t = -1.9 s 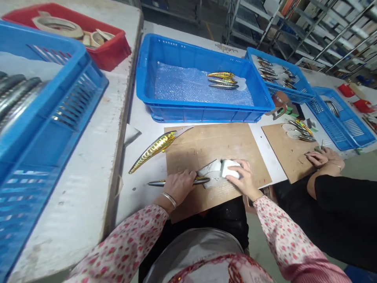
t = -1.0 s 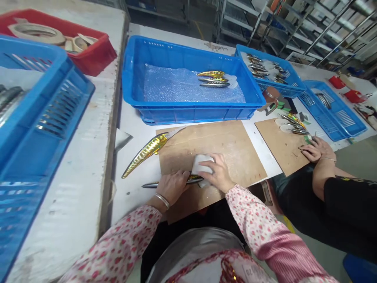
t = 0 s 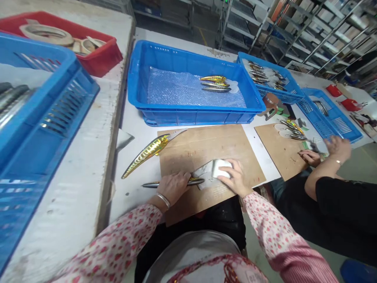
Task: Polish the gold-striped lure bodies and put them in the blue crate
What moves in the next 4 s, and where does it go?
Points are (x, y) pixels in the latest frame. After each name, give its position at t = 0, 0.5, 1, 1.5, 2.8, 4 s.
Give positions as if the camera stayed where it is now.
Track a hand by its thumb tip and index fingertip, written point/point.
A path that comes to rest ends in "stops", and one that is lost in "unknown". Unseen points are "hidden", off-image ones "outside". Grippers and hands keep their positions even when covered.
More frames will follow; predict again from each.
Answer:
gold-striped lure with orange belly: (173, 183) (174, 183) (174, 183) (185, 197) (193, 194) (191, 194)
white polishing sponge block: (222, 169) (216, 170) (218, 169) (230, 158) (219, 158) (216, 172)
left hand: (189, 185)/(187, 181) (189, 185)/(187, 181) (190, 184)/(188, 181) (196, 188)/(195, 180) stops
right hand: (214, 176)/(216, 170) (213, 180)/(214, 171) (210, 177)/(212, 170) (227, 160)/(230, 155) (213, 168)/(218, 161) (212, 178)/(214, 167)

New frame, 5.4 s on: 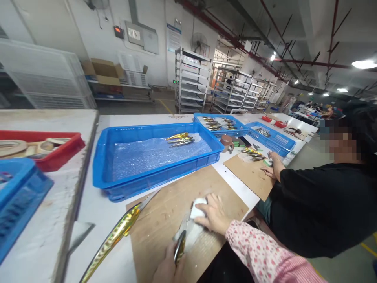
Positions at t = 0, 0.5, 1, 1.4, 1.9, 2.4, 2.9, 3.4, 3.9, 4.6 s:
gold-striped lure with orange belly: (176, 261) (174, 268) (166, 276) (155, 263) (155, 261) (156, 261) (157, 260) (159, 269) (165, 266) (165, 274)
white polishing sponge block: (199, 209) (203, 200) (214, 197) (208, 209) (192, 216) (202, 210) (205, 208) (206, 202) (210, 207) (201, 213)
left hand: (181, 252)/(180, 238) (185, 254)/(182, 242) (181, 259)/(181, 244) (170, 249)/(174, 244) (169, 249)/(173, 242) (170, 250)/(174, 241) (172, 251)/(174, 243) (180, 248)/(178, 232) (183, 246)/(183, 232) (182, 250)/(182, 238)
right hand: (191, 231)/(193, 214) (200, 207)/(201, 198) (207, 201)/(210, 194) (200, 223)/(199, 211) (197, 226)/(196, 213) (195, 225)/(194, 213) (197, 222)/(197, 210) (204, 207)/(206, 198) (203, 218)/(206, 209) (196, 219)/(199, 209)

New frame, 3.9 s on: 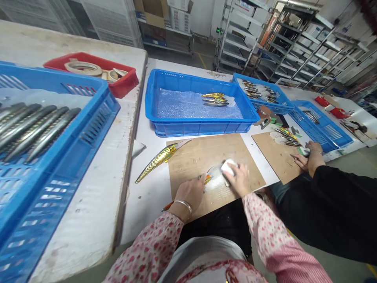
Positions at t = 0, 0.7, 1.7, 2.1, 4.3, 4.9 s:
white polishing sponge block: (229, 168) (221, 170) (234, 174) (216, 173) (225, 171) (213, 173)
left hand: (202, 187)/(203, 178) (201, 189)/(202, 181) (198, 187)/(207, 176) (197, 187)/(202, 182) (200, 186)/(199, 185) (197, 187)/(199, 184)
right hand: (221, 174)/(225, 168) (216, 172)/(219, 166) (232, 181)/(232, 173) (217, 184)/(217, 173) (220, 180)/(220, 171) (215, 184)/(215, 173)

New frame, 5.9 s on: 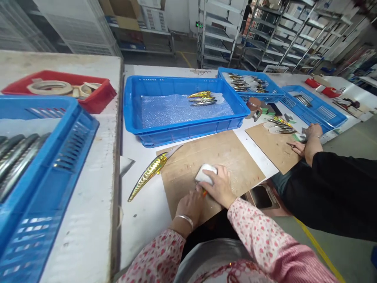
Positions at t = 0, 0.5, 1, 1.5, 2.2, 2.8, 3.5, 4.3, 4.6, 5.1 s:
gold-striped lure with orange belly: (191, 206) (190, 203) (192, 200) (190, 200) (189, 197) (193, 201) (187, 199) (187, 200) (187, 206) (191, 207)
white polishing sponge block: (206, 175) (207, 174) (221, 158) (214, 170) (214, 168) (226, 156) (218, 172) (222, 165) (229, 167) (226, 177)
left hand: (196, 200)/(199, 190) (200, 194)/(197, 189) (204, 193)/(200, 192) (205, 193)/(202, 192) (204, 191)/(201, 195) (206, 196)/(201, 195) (199, 193)/(196, 188) (201, 196)/(198, 185) (200, 197)/(196, 190) (202, 201)/(198, 197)
right hand: (205, 178)/(207, 168) (205, 176)/(208, 167) (215, 164)/(219, 156) (209, 173)/(214, 164) (210, 172)/(214, 163) (222, 161)/(227, 155) (216, 182)/(217, 171) (215, 173)/(217, 164) (225, 171)/(227, 163) (221, 184)/(224, 176)

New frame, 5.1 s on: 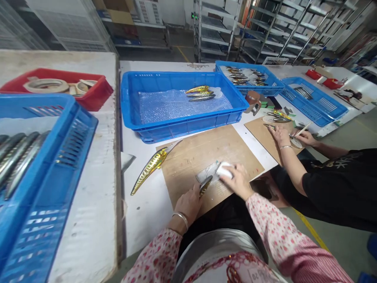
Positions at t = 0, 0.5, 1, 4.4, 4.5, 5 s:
gold-striped lure with orange belly: (192, 200) (192, 200) (193, 200) outside stops
white polishing sponge block: (225, 171) (222, 174) (225, 171) hidden (232, 164) (235, 163)
left hand: (202, 194)/(199, 190) (203, 195)/(200, 192) (202, 195)/(200, 191) outside outside (166, 163)/(162, 156)

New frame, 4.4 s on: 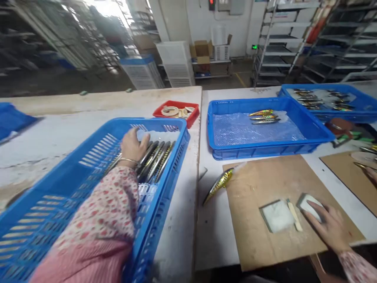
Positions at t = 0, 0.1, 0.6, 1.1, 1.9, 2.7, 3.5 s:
gold-striped lure with clear lip: (219, 185) (219, 185) (224, 183) (263, 238) (263, 236) (258, 192) (257, 196)
white polishing sponge block: hidden (319, 214) (324, 215) (335, 217) (323, 206) (339, 217) (339, 217)
small cream sanding stick: (294, 215) (294, 215) (294, 215) (294, 215) (294, 215) (302, 214) (289, 205)
left hand: (149, 140)/(142, 134) (168, 137)/(162, 125) (237, 185)/(233, 176) (278, 236)/(273, 226) (277, 235)/(272, 224) (270, 204)/(270, 206) (271, 209)/(268, 207)

